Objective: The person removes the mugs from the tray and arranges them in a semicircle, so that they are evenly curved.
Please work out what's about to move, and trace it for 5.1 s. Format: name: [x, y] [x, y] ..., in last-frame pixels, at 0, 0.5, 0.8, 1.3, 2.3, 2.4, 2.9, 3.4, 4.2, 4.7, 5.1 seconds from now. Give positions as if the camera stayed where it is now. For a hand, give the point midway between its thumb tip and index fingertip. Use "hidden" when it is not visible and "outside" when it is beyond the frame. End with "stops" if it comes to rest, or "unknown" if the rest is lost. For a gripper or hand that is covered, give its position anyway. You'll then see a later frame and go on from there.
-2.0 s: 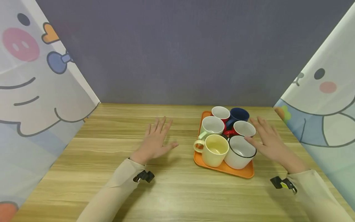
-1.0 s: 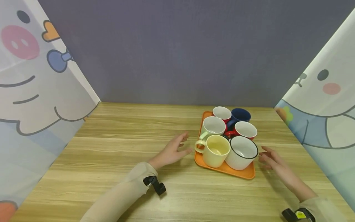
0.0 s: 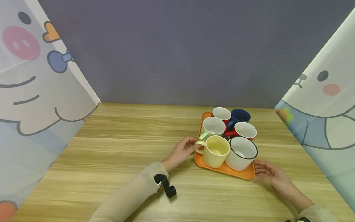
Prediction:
pale yellow mug: [216, 151] [216, 152] [216, 152] [216, 152] [214, 151] [213, 150] [198, 148] [183, 141] [173, 129] [170, 124] [169, 122]
left hand: [200, 145] [199, 151] [201, 155] [205, 159] [202, 160] [201, 160] [184, 158] [171, 152] [164, 139] [162, 133] [163, 129]

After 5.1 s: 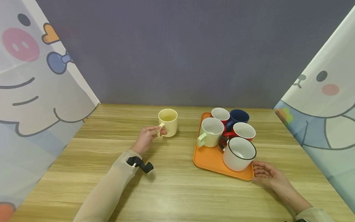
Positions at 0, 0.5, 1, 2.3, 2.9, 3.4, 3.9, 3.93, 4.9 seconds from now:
left hand: [162, 130] [163, 130] [161, 134] [156, 135] [157, 133] [173, 137] [187, 142] [188, 142] [204, 142]

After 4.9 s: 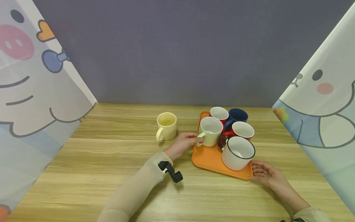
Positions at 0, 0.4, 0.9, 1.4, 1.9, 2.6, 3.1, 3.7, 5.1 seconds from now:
pale green mug: [211, 131] [211, 131] [211, 131] [209, 129] [207, 121] [192, 107] [177, 98] [161, 95] [151, 110]
left hand: [203, 141] [205, 140] [206, 140] [203, 138] [200, 132] [186, 117] [171, 107] [155, 103] [147, 116]

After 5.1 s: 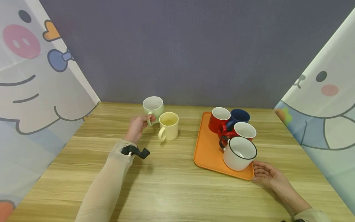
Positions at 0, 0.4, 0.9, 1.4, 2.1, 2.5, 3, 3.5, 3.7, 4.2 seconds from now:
left hand: [150, 116] [151, 119] [152, 121] [152, 122] [150, 122] [144, 120] [143, 114] [158, 113] [166, 113] [188, 118]

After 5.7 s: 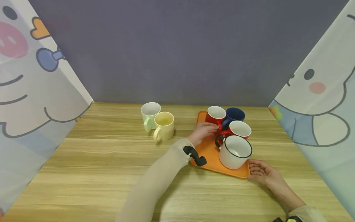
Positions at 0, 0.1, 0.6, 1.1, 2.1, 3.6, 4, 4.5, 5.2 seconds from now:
red mug with white interior: [215, 118] [215, 118] [215, 118] [213, 118] [208, 124] [188, 105] [174, 98] [161, 96] [140, 99]
left hand: [220, 127] [221, 128] [224, 127] [218, 127] [208, 126] [184, 108] [169, 102] [155, 100] [132, 101]

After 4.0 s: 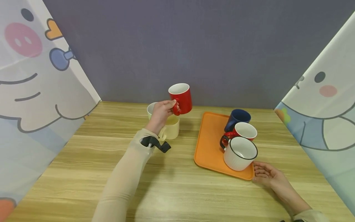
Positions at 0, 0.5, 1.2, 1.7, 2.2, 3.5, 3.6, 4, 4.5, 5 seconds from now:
red mug with white interior: [181, 99] [168, 96] [148, 98] [135, 102] [131, 108] [139, 119] stops
left hand: [176, 102] [161, 99] [140, 101] [126, 105] [124, 111] [133, 124] stops

